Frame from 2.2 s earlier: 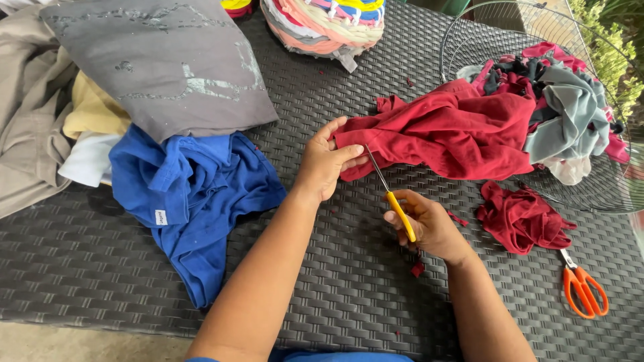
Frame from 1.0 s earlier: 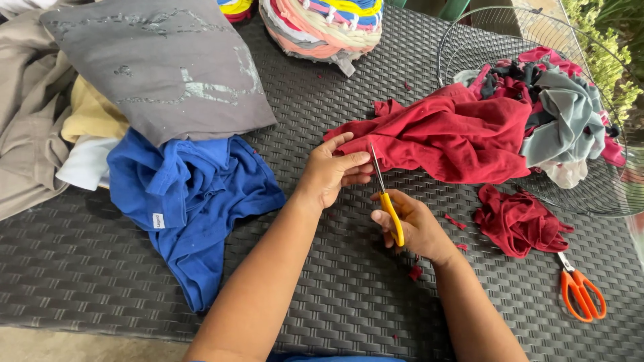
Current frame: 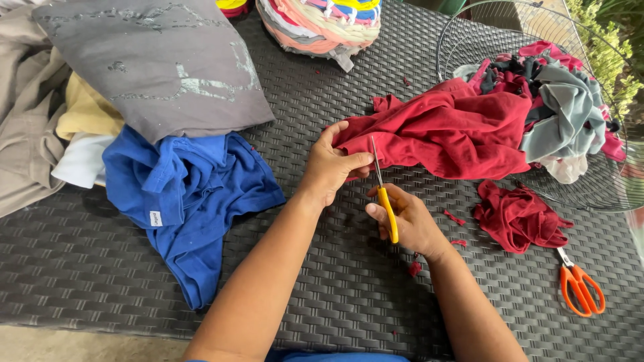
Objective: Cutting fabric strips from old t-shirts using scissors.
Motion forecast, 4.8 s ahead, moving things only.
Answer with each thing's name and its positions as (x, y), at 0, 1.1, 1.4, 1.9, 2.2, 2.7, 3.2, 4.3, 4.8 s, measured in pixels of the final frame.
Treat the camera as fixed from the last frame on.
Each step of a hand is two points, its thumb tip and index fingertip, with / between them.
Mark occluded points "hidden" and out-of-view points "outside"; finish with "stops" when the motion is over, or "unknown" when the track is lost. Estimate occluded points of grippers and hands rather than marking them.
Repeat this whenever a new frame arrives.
left hand: (372, 158)/(347, 124) (371, 162)/(345, 129) (374, 164)/(348, 127) (373, 164)/(344, 125) (362, 146)/(352, 128) (371, 169)/(365, 131) (379, 173)/(373, 131) (377, 169)/(370, 128) (381, 175)/(375, 129)
right hand: (369, 211)/(369, 196) (370, 206)/(373, 211) (368, 210)/(371, 210) (369, 208)/(376, 215) (372, 214)/(378, 221) stops

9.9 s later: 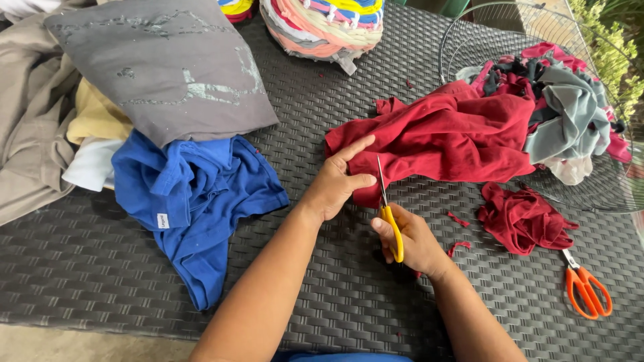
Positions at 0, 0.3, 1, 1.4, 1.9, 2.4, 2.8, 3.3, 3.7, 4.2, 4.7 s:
left hand: (379, 184)/(374, 133) (379, 185)/(377, 136) (372, 183)/(366, 126) (371, 183)/(363, 128) (372, 186)/(374, 139) (376, 188)/(376, 142) (377, 194)/(377, 144) (372, 193)/(377, 144) stops

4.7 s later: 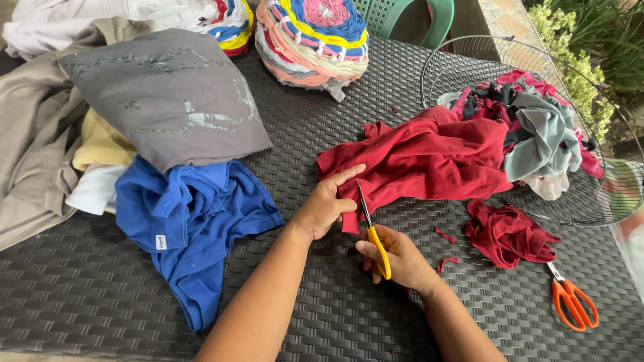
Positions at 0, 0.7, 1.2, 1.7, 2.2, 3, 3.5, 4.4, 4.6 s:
left hand: (356, 209)/(365, 163) (355, 209)/(364, 158) (360, 188)/(360, 163) (361, 199)/(359, 167) (364, 200)/(360, 162) (373, 206)/(369, 164) (375, 211)/(371, 164) (367, 199)/(363, 155) (370, 203)/(363, 154)
right hand: (361, 248)/(362, 247) (361, 247)/(361, 246) (360, 247)/(361, 245) (363, 246)/(363, 244) (364, 241)/(368, 248) (364, 238)/(369, 248) (367, 237)/(371, 248) (374, 247)/(380, 254) (370, 250)/(376, 255)

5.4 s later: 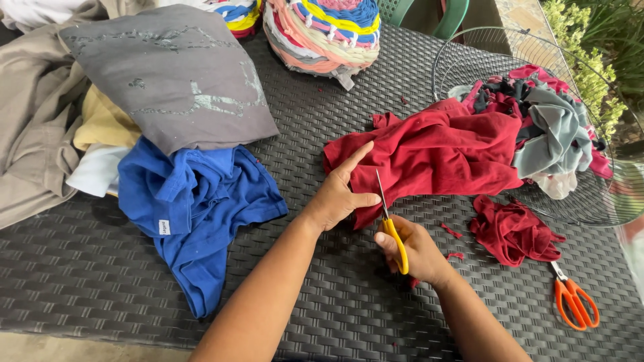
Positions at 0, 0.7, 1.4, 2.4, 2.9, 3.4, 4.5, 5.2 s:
yellow-handled scissors: (388, 221) (388, 222) (389, 225) (389, 222) (384, 223) (388, 224) (403, 216) (436, 200)
left hand: (381, 203)/(372, 141) (378, 198)/(367, 141) (345, 166)/(337, 144) (340, 167)/(331, 155) (343, 156)/(331, 140) (360, 163)/(338, 159) (340, 148)/(345, 158) (349, 167)/(319, 158)
right hand: (377, 239)/(380, 242) (377, 239)/(383, 244) (382, 240)/(385, 248) (383, 233)/(385, 246) (378, 237)/(383, 248) (380, 239)/(382, 248) (394, 220)/(387, 236) (440, 189)/(446, 188)

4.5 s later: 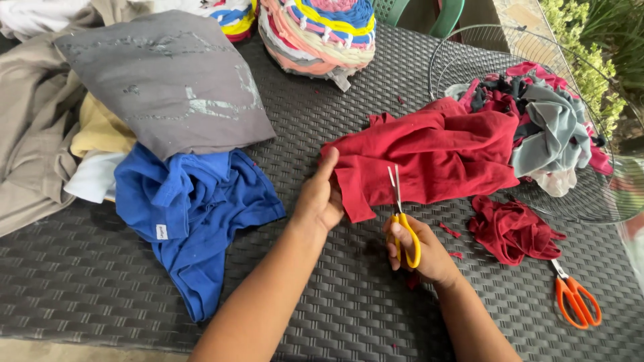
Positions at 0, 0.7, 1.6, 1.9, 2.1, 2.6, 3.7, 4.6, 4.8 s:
yellow-handled scissors: (401, 217) (434, 200) (396, 221) (390, 231) (387, 231) (381, 227) (380, 220) (381, 215) (379, 221)
left hand: (337, 151)/(342, 160) (347, 169)/(317, 160) (363, 174)/(359, 166) (352, 160)/(353, 151) (346, 151)/(350, 148) (348, 146)/(363, 153) (355, 194)/(364, 164) (362, 193)/(368, 160) (364, 178)/(364, 159)
right hand: (392, 221)/(386, 237) (438, 189)/(445, 187) (390, 238)/(383, 233) (384, 252)/(383, 248) (381, 252)/(384, 253) (373, 245)/(375, 249) (367, 237)/(372, 242) (367, 230)/(375, 238) (365, 235)/(373, 243)

